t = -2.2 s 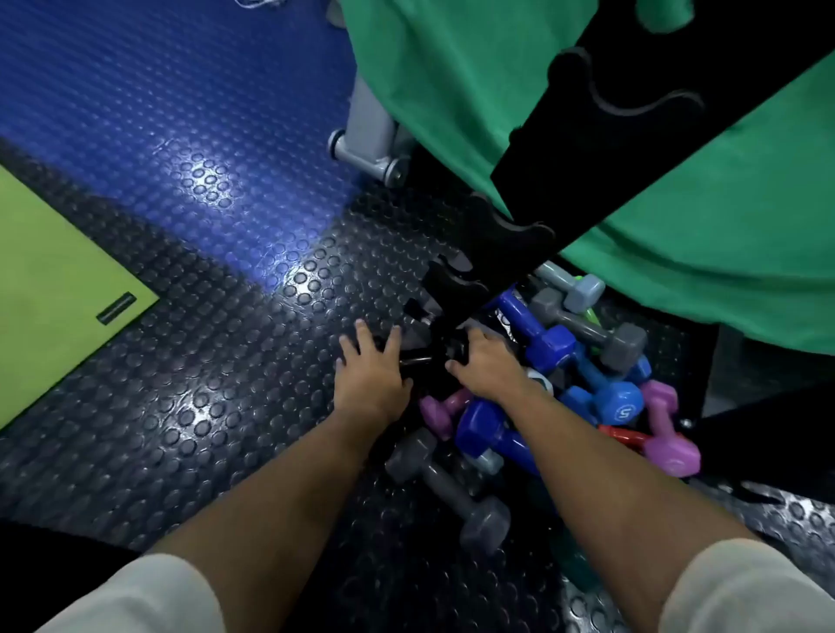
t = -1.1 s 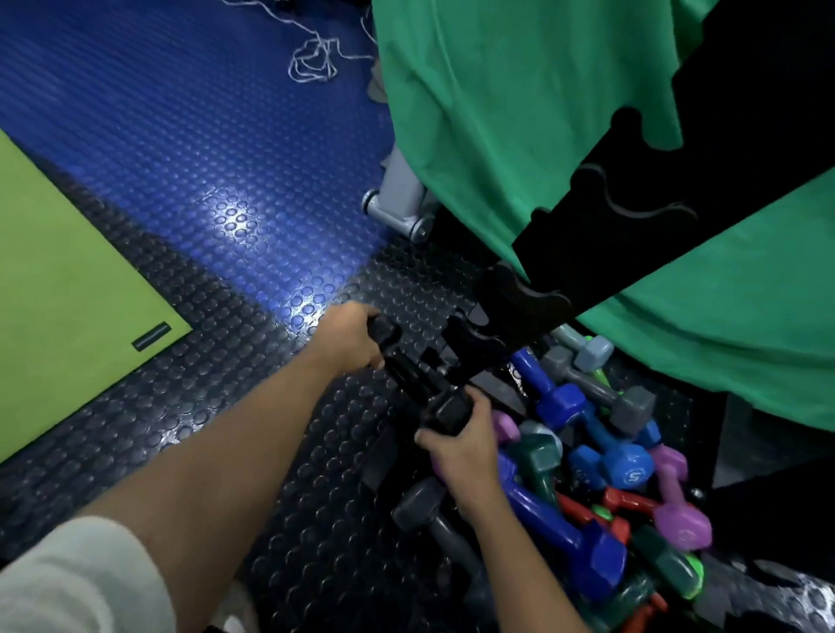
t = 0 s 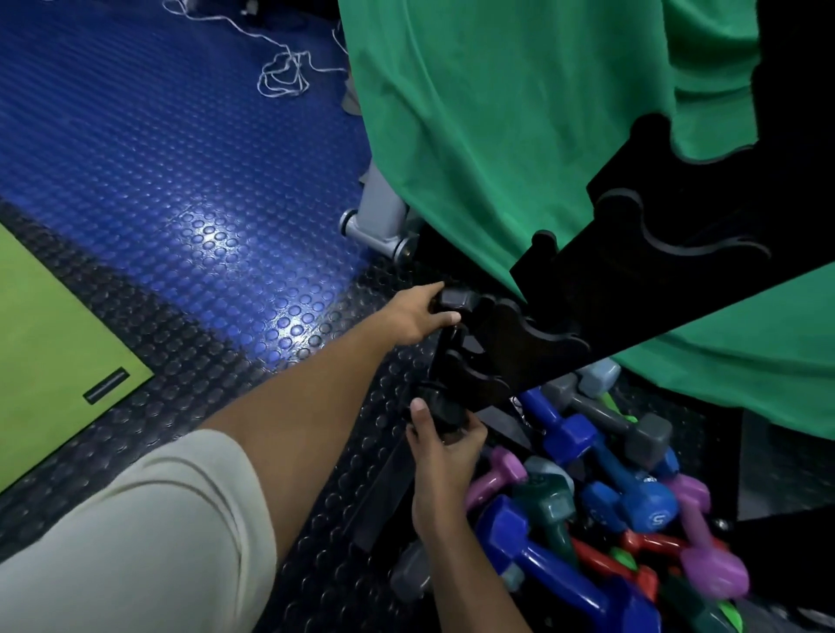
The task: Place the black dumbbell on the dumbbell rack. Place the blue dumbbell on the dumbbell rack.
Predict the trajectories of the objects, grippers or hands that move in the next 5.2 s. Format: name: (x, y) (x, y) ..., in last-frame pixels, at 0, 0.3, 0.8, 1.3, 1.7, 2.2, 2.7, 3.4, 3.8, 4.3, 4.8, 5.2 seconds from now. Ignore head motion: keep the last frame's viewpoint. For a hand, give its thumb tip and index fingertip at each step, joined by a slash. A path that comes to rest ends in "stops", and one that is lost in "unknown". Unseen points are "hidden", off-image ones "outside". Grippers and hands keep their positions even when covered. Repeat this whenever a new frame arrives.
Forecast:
black dumbbell: (445, 355) (445, 377) (445, 385) (441, 403) (438, 419) stops
dark blue dumbbell: (561, 574) (561, 574) (561, 574) (561, 574) (561, 574) (568, 589) (566, 582) (475, 457) (447, 323) (477, 322) (493, 358) (489, 357)
left hand: (455, 316)/(438, 281) (463, 316)/(471, 315) (419, 340)/(457, 315) (458, 416)/(438, 351) (522, 561)/(518, 467) (528, 599)/(531, 500) (501, 573)/(501, 525) (416, 448)/(403, 396) (406, 289)/(414, 245) (492, 274)/(473, 237) (503, 279)/(524, 302) (490, 302)/(511, 311)
right hand: (413, 399)/(454, 399) (434, 408)/(444, 412) (438, 429)/(443, 402) (505, 494)/(506, 454) (569, 567)/(576, 522) outside/(636, 587) outside/(625, 577) (521, 560)/(547, 460) (450, 402)/(506, 380) (473, 378)/(482, 383) (496, 396)/(525, 374) (480, 420)/(485, 377)

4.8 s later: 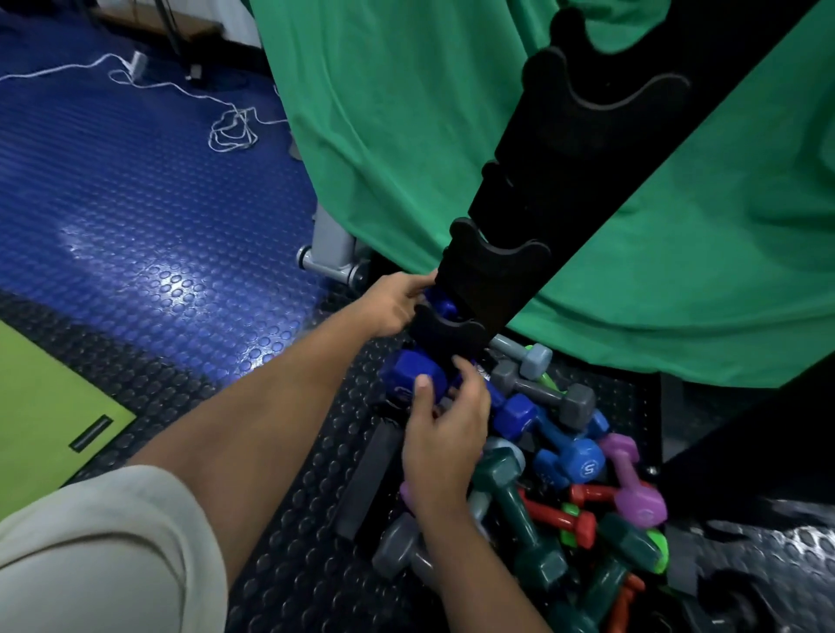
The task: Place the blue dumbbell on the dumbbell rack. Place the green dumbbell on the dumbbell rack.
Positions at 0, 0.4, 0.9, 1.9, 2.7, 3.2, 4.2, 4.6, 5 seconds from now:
dark green dumbbell: (517, 516) (517, 516) (517, 516) (532, 535) (522, 484) (510, 428) (435, 260) (445, 273) (441, 307)
left hand: (430, 288)/(444, 303) (420, 307)/(439, 312) (412, 363)/(416, 379) (484, 528)/(542, 473) (477, 487)/(500, 437) (444, 425)/(416, 384) (417, 244)/(429, 179) (444, 232)/(455, 185) (441, 256)/(462, 228)
right hand: (427, 377)/(450, 358) (423, 401)/(421, 365) (524, 493)/(518, 453) (539, 582)/(552, 532) (554, 558)/(558, 479) (564, 483)/(583, 396) (410, 328)/(470, 308) (444, 336)/(471, 305) (457, 357)/(453, 313)

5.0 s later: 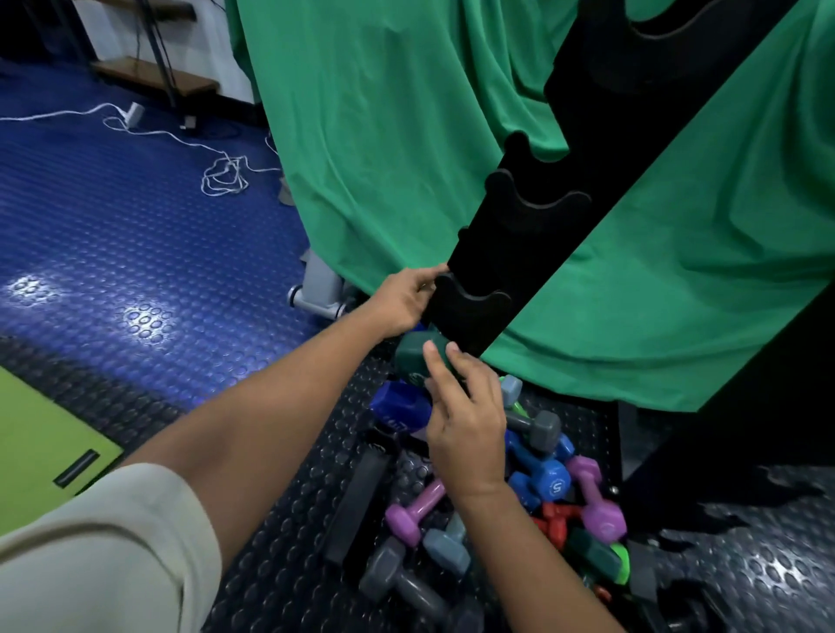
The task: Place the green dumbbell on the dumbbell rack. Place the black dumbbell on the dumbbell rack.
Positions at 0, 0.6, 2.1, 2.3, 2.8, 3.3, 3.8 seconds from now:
black dumbbell: (681, 613) (681, 613) (686, 630) (703, 627) (736, 540) (720, 523) (704, 531)
left hand: (424, 299)/(442, 276) (407, 305)/(424, 282) outside/(672, 620) outside/(666, 632) (717, 604)/(712, 548) (701, 552)/(695, 555) (688, 552)/(718, 568)
right hand: (439, 384)/(436, 347) (450, 431)/(447, 358) (706, 615)/(725, 611) (728, 618)/(744, 609) (738, 504)/(756, 479) (736, 490)/(743, 466) (717, 479)/(703, 453)

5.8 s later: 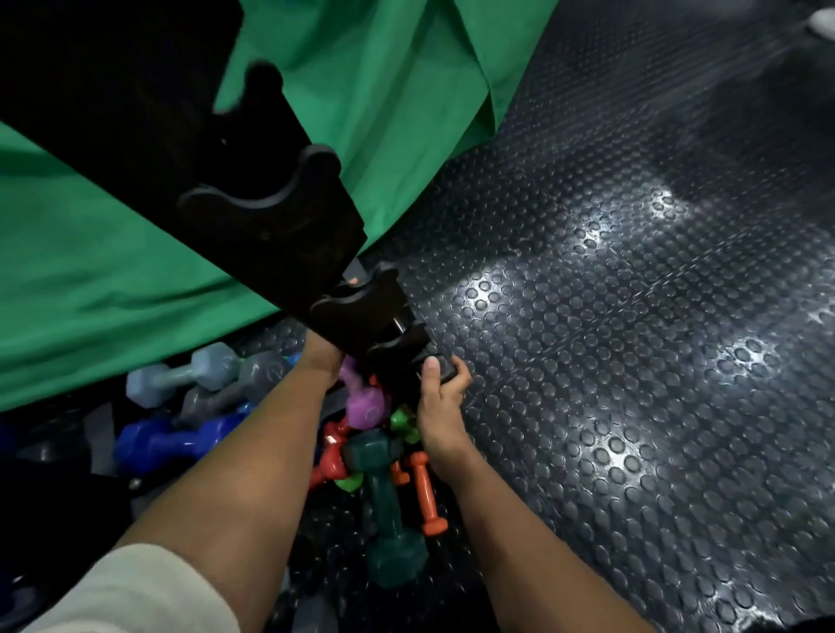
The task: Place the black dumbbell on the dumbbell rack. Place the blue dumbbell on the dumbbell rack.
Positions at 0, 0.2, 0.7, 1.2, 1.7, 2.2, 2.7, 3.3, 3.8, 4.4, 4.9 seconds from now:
black dumbbell: (424, 352) (423, 352) (417, 358) (421, 363) (425, 376) stops
dark blue dumbbell: (180, 445) (180, 445) (180, 445) (180, 445) (180, 445) (180, 445) (180, 445) (188, 441) (184, 447) (286, 468) (351, 464)
left hand: (347, 318)/(357, 330) (369, 371)/(363, 355) (387, 337)/(355, 330) (389, 336)/(359, 333) (287, 469)/(256, 442) (290, 579)/(275, 556) (298, 520)/(295, 520) (163, 427)/(137, 432) (158, 448)/(147, 443) (237, 449)/(210, 424) (332, 419)/(307, 396)
right hand: (431, 358)/(454, 353) (426, 358)/(458, 349) (400, 376)/(441, 352) (389, 405)/(445, 359) (382, 436)/(448, 396) (346, 486)/(372, 444) (271, 462)/(290, 418) (197, 489)/(210, 419) (214, 478)/(201, 428) (316, 557)/(306, 448) (341, 566)/(359, 459)

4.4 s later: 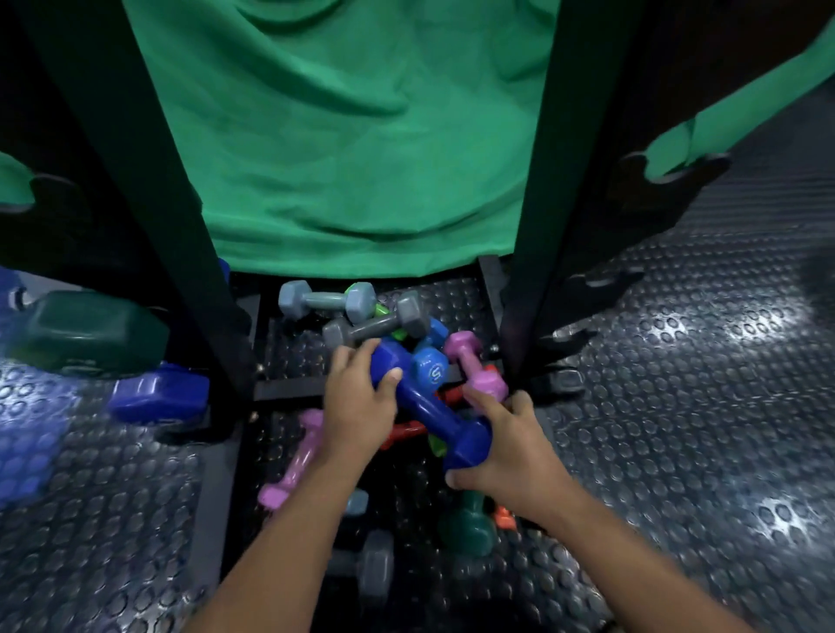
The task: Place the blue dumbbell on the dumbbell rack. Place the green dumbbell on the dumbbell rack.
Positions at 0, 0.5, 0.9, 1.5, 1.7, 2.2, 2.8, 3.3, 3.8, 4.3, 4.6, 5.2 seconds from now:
dark blue dumbbell: (428, 406) (479, 427) (466, 437) (615, 447) (669, 383) (601, 311) (588, 321) (563, 325) (575, 328) (566, 325) (566, 321) (579, 341)
dark green dumbbell: (470, 506) (470, 506) (470, 506) (470, 506) (470, 506) (470, 506) (470, 506) (470, 506) (470, 506) (470, 506) (470, 506) (470, 487)
left hand: (394, 372)/(377, 343) (477, 382)/(454, 355) (481, 388)/(470, 357) (514, 298)/(500, 284) (566, 287)/(523, 250) (554, 270)/(526, 247) (556, 267)/(532, 244) (560, 266)/(532, 248) (588, 271)/(537, 235) (586, 273)/(544, 237) (579, 311)/(531, 263) (455, 520)/(426, 475)
right hand: (449, 488)/(459, 395) (473, 505)/(495, 425) (473, 538)/(452, 470) (561, 527)/(600, 467) (628, 476)/(652, 410) (626, 373)/(606, 314) (624, 295)/(596, 308) (609, 328)/(599, 309) (549, 393)/(531, 358) (547, 357)/(592, 322) (548, 365)/(589, 329) (477, 469)/(484, 418)

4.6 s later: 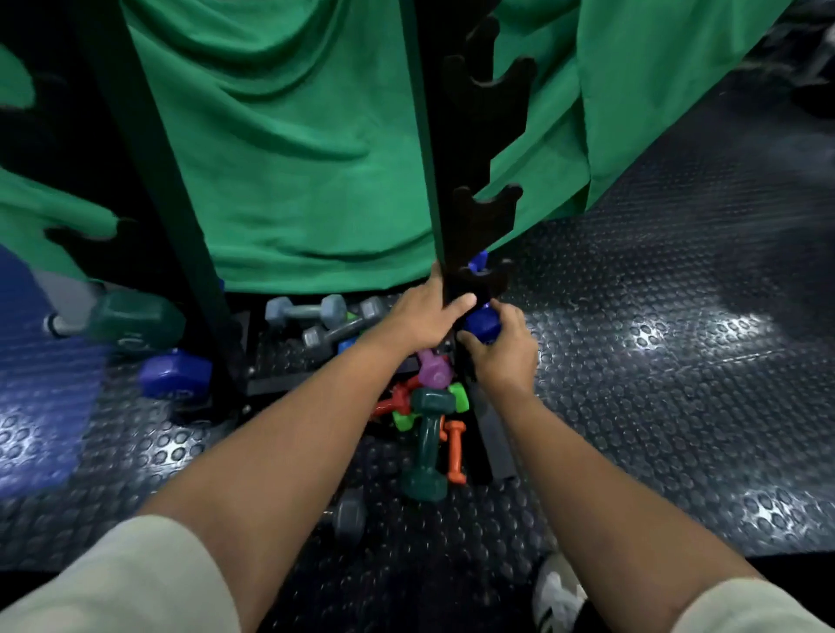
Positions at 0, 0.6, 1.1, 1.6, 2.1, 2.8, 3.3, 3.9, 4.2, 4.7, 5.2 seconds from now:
dark blue dumbbell: (480, 307) (491, 323) stops
dark green dumbbell: (428, 444) (422, 447) (428, 445) (388, 428) (512, 327) (517, 224) (516, 231) (491, 252) (491, 254) (489, 264) (491, 274)
left hand: (471, 292)/(442, 264) (406, 465)/(385, 438) (417, 505)/(409, 472) (351, 485)/(360, 447) (492, 398)/(485, 343) (520, 264)/(509, 229) (528, 286)/(520, 242) (494, 290)/(494, 247) (490, 304)/(497, 248) (457, 314)/(461, 246) (431, 310)/(432, 242)
right hand: (460, 336)/(489, 309) (423, 427)/(428, 389) (425, 418)/(426, 383) (397, 396)/(415, 364) (526, 282)/(551, 242) (504, 186)/(515, 158) (523, 182)/(511, 152) (488, 224)/(478, 184) (487, 220)/(475, 191) (522, 232)/(522, 216) (495, 275)/(533, 254)

